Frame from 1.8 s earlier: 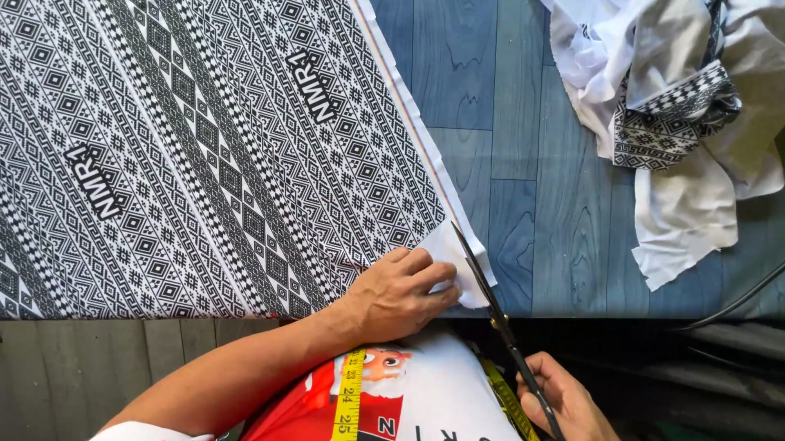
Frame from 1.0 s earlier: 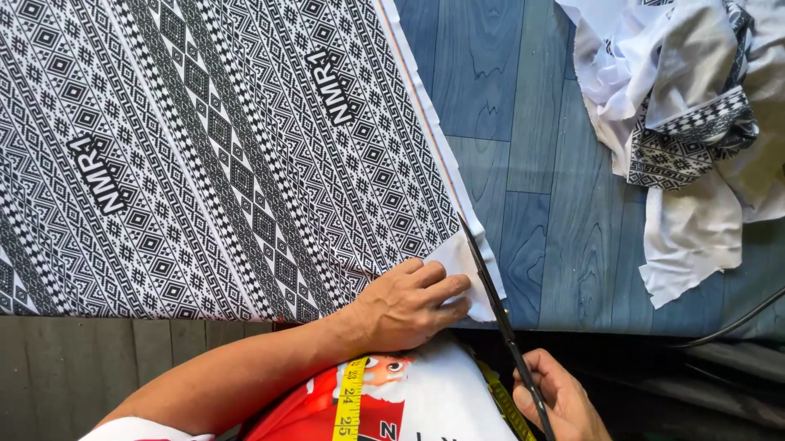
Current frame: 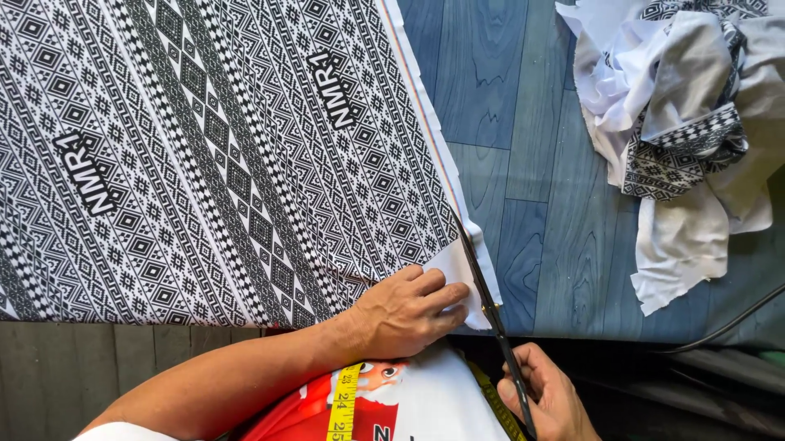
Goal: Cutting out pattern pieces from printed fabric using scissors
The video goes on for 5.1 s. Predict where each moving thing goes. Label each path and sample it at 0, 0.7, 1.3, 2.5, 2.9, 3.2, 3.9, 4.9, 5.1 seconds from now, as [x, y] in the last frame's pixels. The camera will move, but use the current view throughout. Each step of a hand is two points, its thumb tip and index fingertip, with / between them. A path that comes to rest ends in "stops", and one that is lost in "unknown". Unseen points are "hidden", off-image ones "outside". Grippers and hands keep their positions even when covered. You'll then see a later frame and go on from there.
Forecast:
black tailor's scissors: [491, 309] [487, 296] [489, 292] [481, 275] [474, 259] [475, 259] [473, 244] [465, 228] [463, 228]
left hand: [451, 316]/[460, 308] [453, 317]/[459, 309] [451, 325]/[450, 317] [425, 316]/[446, 280] [425, 314]/[444, 278] [427, 314]/[445, 276] [424, 313]/[443, 276] stops
right hand: [503, 385]/[507, 377] [498, 368]/[503, 368] [502, 366]/[503, 359] [495, 347]/[492, 342] [493, 334]/[490, 330] [491, 331]/[487, 328] [489, 318]/[487, 316] [476, 294]/[477, 294] [473, 291]/[476, 297]

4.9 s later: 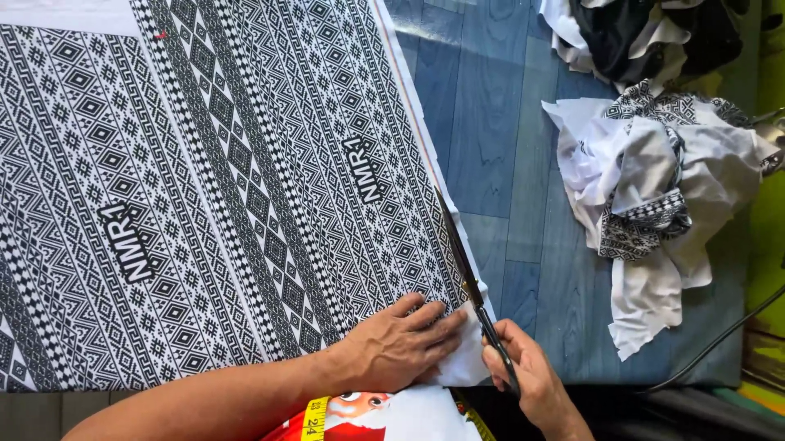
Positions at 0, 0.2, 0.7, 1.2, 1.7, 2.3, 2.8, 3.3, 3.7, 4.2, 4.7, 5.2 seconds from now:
black tailor's scissors: [472, 289] [470, 289] [470, 278] [468, 268] [463, 262] [461, 250] [462, 253] [460, 247] [457, 236] [454, 235] [451, 221] [448, 213]
left hand: [441, 370]/[457, 337] [438, 366]/[457, 336] [440, 369]/[456, 337] [440, 370]/[454, 338] [440, 370]/[456, 338] [436, 324]/[450, 285] [421, 311]/[441, 255] [419, 305]/[437, 252] stops
right hand: [486, 352]/[484, 350] [483, 349]/[484, 353] [482, 335]/[481, 334] [480, 324]/[480, 326] [475, 316]/[477, 322] [478, 304]/[482, 313] [476, 307]/[478, 313] [474, 301]/[478, 309] [468, 290]/[471, 297] [462, 289]/[466, 298] [461, 275]/[465, 285] [459, 268]/[463, 274]

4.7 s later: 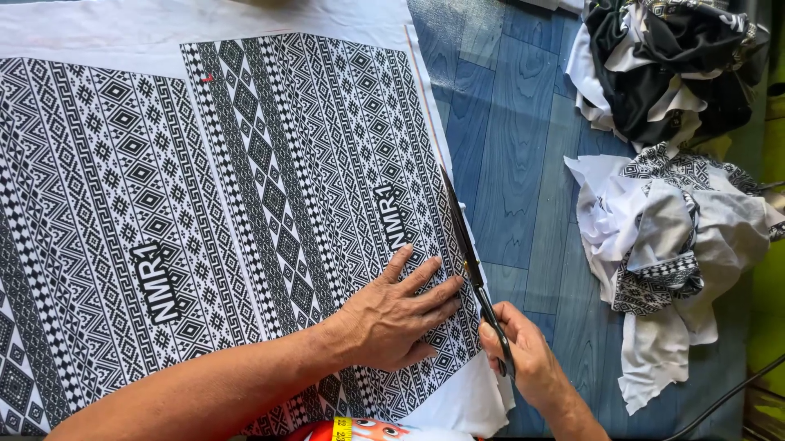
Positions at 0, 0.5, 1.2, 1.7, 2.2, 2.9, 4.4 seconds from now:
black tailor's scissors: [473, 269] [471, 262] [467, 246] [467, 246] [465, 239] [469, 222] [464, 217]
right hand: [483, 327]/[485, 336] [482, 320]/[484, 324] [477, 299]/[484, 309] [477, 304]/[482, 310] [472, 293]/[476, 301] [487, 268]/[484, 268] [477, 267]/[484, 283]

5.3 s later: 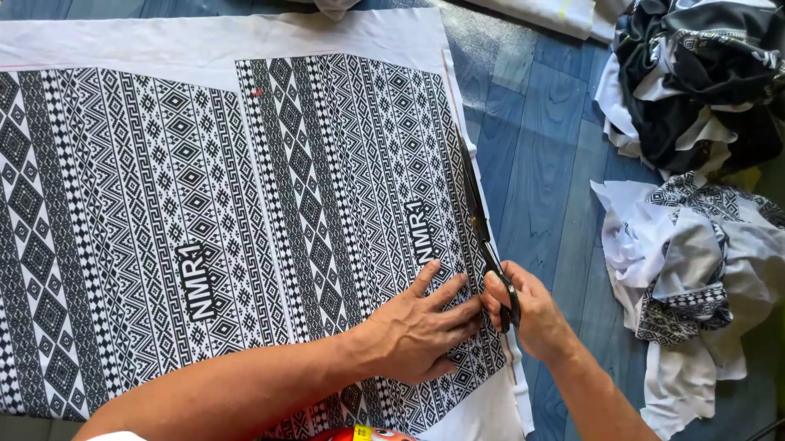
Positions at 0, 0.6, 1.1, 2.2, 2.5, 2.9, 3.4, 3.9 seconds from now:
black tailor's scissors: [481, 228] [479, 211] [477, 200] [473, 194] [473, 194] [473, 185] [469, 179] [469, 162]
right hand: [490, 281]/[499, 289] [487, 260]/[500, 277] [483, 247]/[496, 264] [475, 237]/[486, 253] [474, 239]/[485, 254] [480, 227]/[489, 244] [473, 218]/[488, 235] [473, 201]/[488, 220]

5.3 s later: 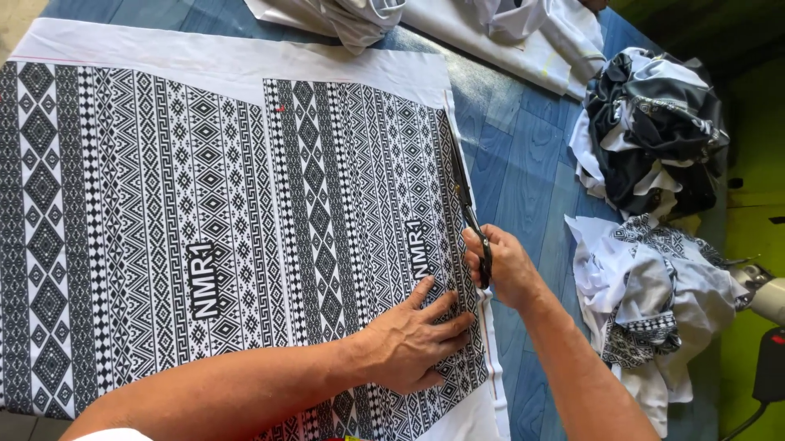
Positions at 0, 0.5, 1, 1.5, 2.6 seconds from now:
black tailor's scissors: [464, 195] [462, 173] [461, 169] [461, 142] [531, 217]
left hand: [444, 384]/[467, 337] [445, 382]/[468, 337] [444, 382]/[467, 338] [445, 384]/[468, 339] [59, 245]/[45, 223]
right hand: [465, 229]/[479, 244] [463, 205]/[472, 224] [463, 203]/[470, 220] [467, 174]/[466, 196] [530, 259]/[541, 274]

